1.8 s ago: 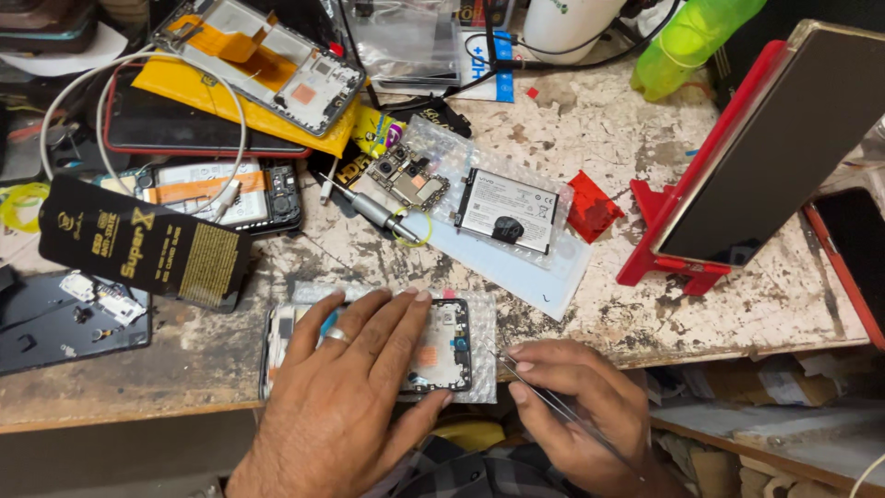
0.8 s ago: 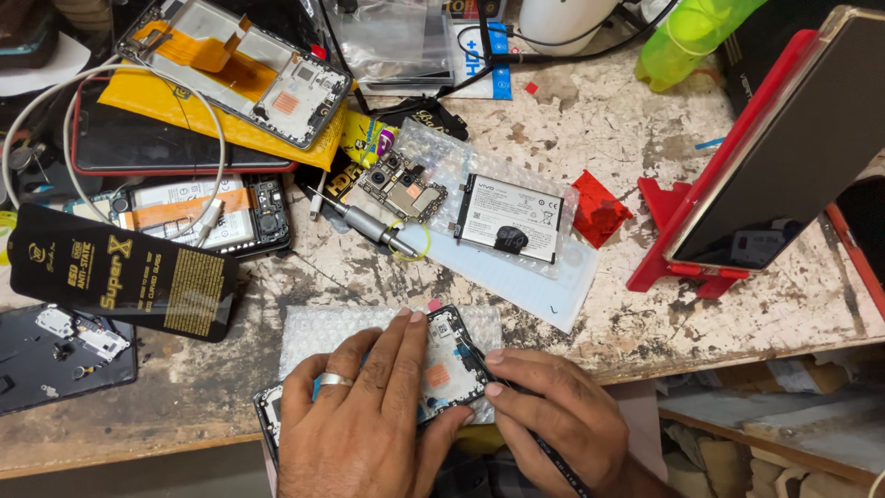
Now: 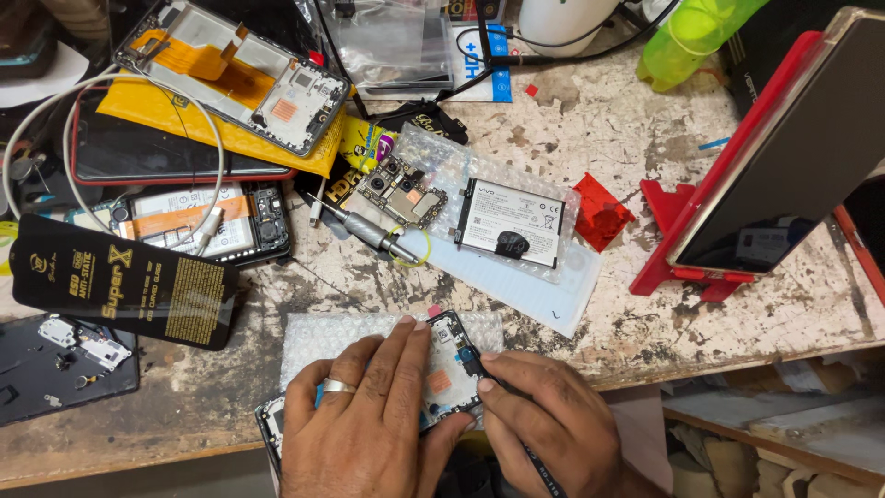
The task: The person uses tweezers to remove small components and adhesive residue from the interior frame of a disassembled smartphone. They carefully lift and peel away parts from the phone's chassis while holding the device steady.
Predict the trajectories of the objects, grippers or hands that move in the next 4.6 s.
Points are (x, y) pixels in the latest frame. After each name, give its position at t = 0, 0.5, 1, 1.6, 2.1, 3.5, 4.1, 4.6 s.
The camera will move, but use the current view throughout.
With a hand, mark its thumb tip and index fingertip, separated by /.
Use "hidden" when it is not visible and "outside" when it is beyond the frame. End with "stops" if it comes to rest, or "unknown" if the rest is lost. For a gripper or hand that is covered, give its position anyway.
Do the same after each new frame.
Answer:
black tweezers: (523, 440) (520, 441) (529, 443) (526, 439) (528, 441) (653, 487) (626, 489) (640, 449)
left hand: (457, 422)/(412, 329) (452, 427)/(411, 332) (459, 420)/(410, 328) (461, 424)/(417, 332) (463, 422)/(416, 330) outside (503, 483)/(496, 471) outside
right hand: (487, 398)/(489, 385) (486, 397)/(488, 389) (490, 403)/(496, 392) (489, 398)/(494, 388) (491, 401)/(493, 388) (587, 468)/(604, 467) (580, 494)/(593, 482) (578, 432)/(593, 421)

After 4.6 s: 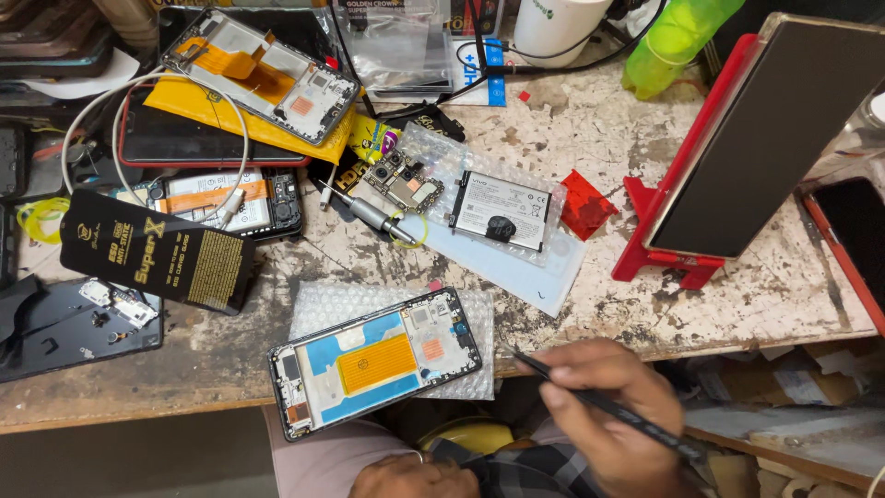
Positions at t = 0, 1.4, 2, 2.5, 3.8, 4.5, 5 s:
black tweezers: (606, 405) (540, 380) (539, 378) (537, 376) (548, 372) stops
left hand: (471, 488)/(458, 487) (454, 383)/(415, 293) stops
right hand: (551, 393)/(564, 379) (496, 356)/(508, 341) (496, 355)/(506, 340) (494, 356)/(506, 342) (500, 356)/(513, 340) stops

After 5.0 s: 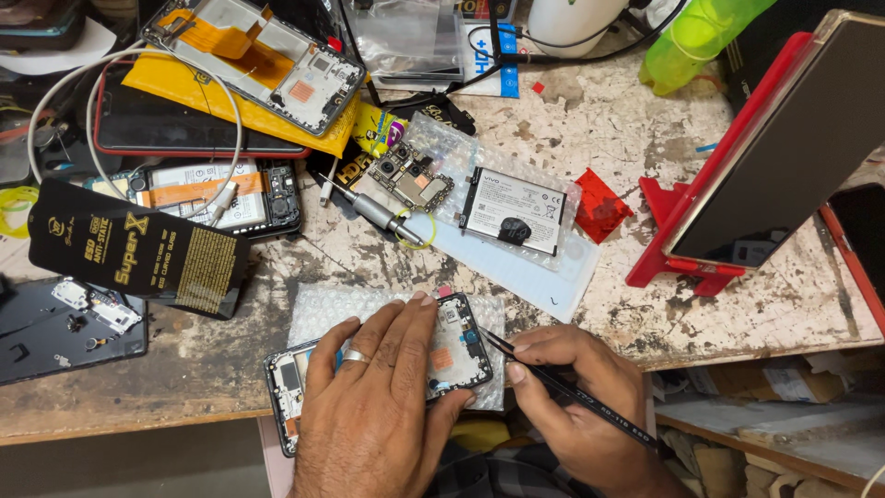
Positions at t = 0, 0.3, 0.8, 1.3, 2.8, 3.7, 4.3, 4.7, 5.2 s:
black tweezers: (570, 390) (572, 390) (574, 395) (566, 394) (565, 397) (612, 385) (656, 398) (675, 395) (725, 401)
phone chassis with blue film and orange flex cable: (379, 373) (378, 374) (378, 373) (379, 374) (385, 375) (406, 360) (433, 363) (438, 334) (426, 347)
left hand: (460, 398)/(422, 303) (460, 399)/(426, 298) (460, 398)/(423, 303) (460, 398)/(422, 303) (464, 401)/(428, 301) (487, 365)/(485, 337) (526, 348)/(499, 329) (516, 382)/(506, 366) (517, 380)/(480, 391)
right hand: (515, 367)/(530, 356) (519, 371)/(531, 360) (521, 374)/(537, 363) (513, 371)/(530, 356) (515, 371)/(528, 359) (562, 368)/(578, 355) (606, 381)/(622, 367) (624, 381)/(643, 367) (675, 387)/(701, 369)

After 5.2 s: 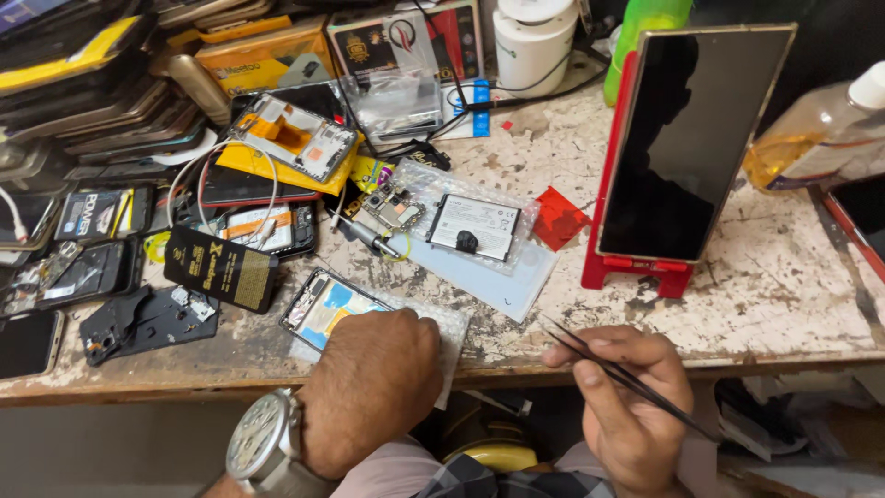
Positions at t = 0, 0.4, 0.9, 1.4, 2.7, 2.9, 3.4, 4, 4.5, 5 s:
black tweezers: (629, 380) (643, 386) (640, 385) (604, 390) (415, 368) (409, 363) (434, 375) (486, 370) (496, 356) (568, 391)
phone chassis with blue film and orange flex cable: (359, 326) (338, 335) (339, 333) (317, 326) (302, 342) (298, 342) (315, 348) (344, 350) (351, 340) (354, 345)
bubble wrap sheet: (383, 343) (376, 346) (376, 346) (376, 346) (376, 346) (376, 346) (373, 361) (377, 357) stops
black-armed eyeglasses: (426, 138) (426, 138) (426, 138) (426, 138) (426, 138) (426, 138) (426, 138) (426, 138) (426, 138) (366, 180)
left hand: (438, 358)/(410, 367) (430, 359)/(407, 362) (417, 366)/(403, 354) (385, 359)/(372, 357) (317, 399)/(327, 405) (313, 402)/(329, 407) (348, 418)/(345, 413) (290, 167)/(276, 143) (343, 51)/(320, 47) (265, 180)/(244, 161)
right hand: (585, 369)/(601, 349) (606, 367)/(617, 357) (602, 371)/(610, 359) (564, 371)/(572, 351) (363, 422)/(386, 326) (356, 415)/(382, 321) (382, 410)/(404, 335) (418, 395)/(452, 355) (437, 371)/(464, 351) (498, 353)/(540, 314)

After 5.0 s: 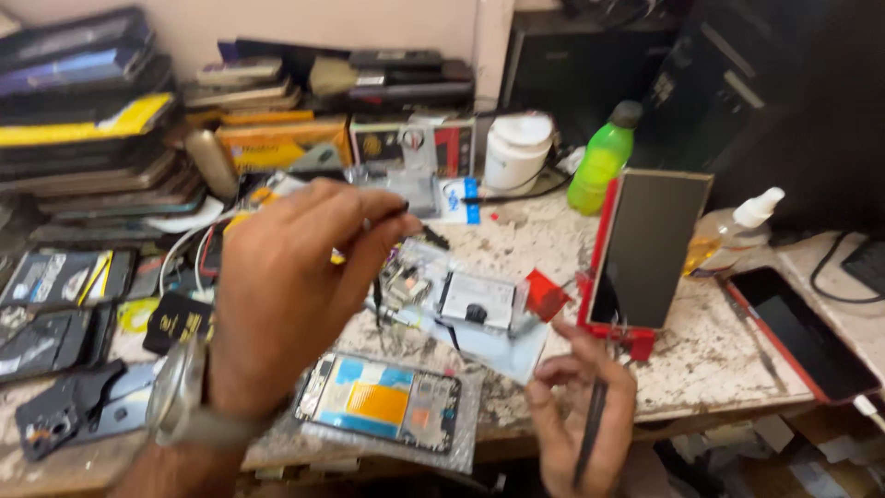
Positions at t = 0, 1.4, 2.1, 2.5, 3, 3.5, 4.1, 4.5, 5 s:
black tweezers: (595, 415) hidden hidden hidden (547, 405) (541, 390) (564, 374) (560, 380) (559, 388)
phone chassis with blue film and orange flex cable: (379, 403) (379, 403) (379, 403) (380, 364) (383, 373) stops
bubble wrap sheet: (391, 415) (391, 415) (391, 415) (391, 415) (399, 377) (400, 371) stops
left hand: (405, 227)/(390, 211) outside/(331, 483) (328, 419)/(314, 366) (425, 417)/(405, 342) (448, 410)/(417, 335) (455, 395)/(416, 331) (452, 406)/(421, 338) (447, 409)/(417, 338) (443, 416)/(413, 341)
right hand: (530, 387)/(566, 351) outside/(602, 480) (578, 411)/(543, 387) (558, 388)/(526, 371) (510, 400)/(513, 378) (507, 391)/(509, 371) (530, 391)/(532, 368) (525, 392)/(525, 374) (521, 395)/(520, 383)

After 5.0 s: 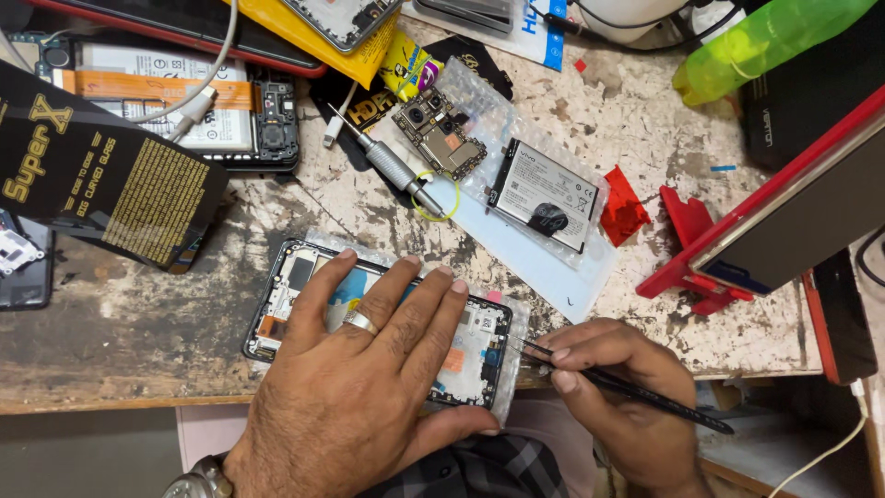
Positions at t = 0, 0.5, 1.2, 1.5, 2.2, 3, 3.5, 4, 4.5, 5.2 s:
black tweezers: (626, 389) (627, 387) (623, 383) (625, 381) (624, 377) (624, 377) (626, 376) (631, 374) (640, 420) (646, 442)
left hand: (490, 425)/(447, 291) (488, 424)/(444, 295) (491, 423)/(447, 293) (492, 423)/(446, 290) (490, 424)/(447, 292) (489, 424)/(447, 292) (489, 426)/(447, 293) (492, 427)/(449, 291) (511, 454)/(491, 423) (386, 491)/(383, 458)
right hand: (561, 377)/(569, 365) (560, 375)/(569, 364) (562, 377)/(569, 366) (562, 376)/(567, 361) (563, 375)/(568, 363) (561, 377)/(569, 368) (562, 376)/(568, 367) (571, 375)/(572, 365) (602, 434)/(606, 424) (574, 411)/(588, 403)

